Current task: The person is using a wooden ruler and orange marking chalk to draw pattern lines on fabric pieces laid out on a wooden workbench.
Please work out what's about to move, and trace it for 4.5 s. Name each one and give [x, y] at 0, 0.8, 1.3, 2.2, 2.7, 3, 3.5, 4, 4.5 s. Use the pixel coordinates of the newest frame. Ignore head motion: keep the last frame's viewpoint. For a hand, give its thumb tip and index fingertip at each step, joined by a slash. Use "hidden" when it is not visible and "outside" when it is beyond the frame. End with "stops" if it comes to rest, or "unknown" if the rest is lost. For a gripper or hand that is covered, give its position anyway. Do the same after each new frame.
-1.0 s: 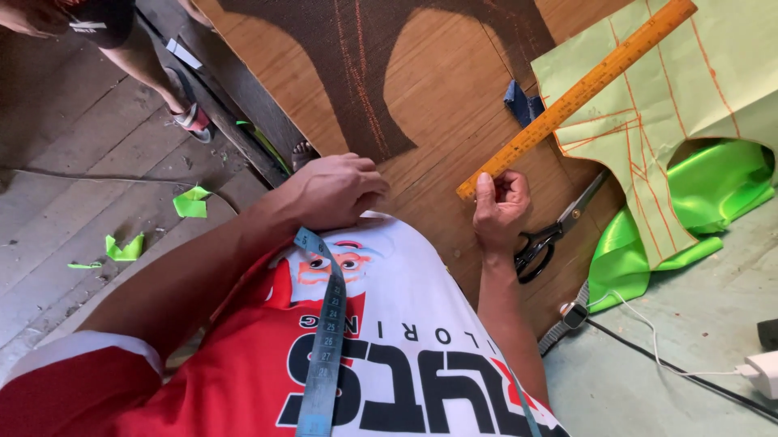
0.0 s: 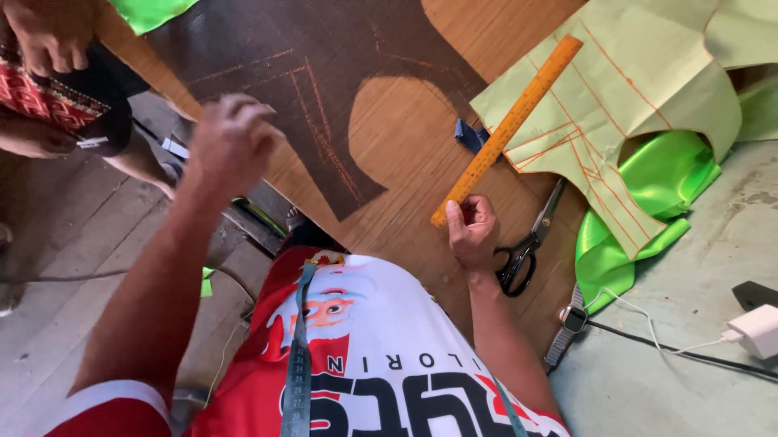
left hand: [278, 144]/[274, 115] [243, 88]/[230, 87] [241, 82]/[230, 71] [239, 87]/[234, 75] [240, 88]/[236, 75] [239, 88]/[236, 77] [237, 90]/[234, 79] [233, 90]/[234, 78] [230, 89]/[235, 78]

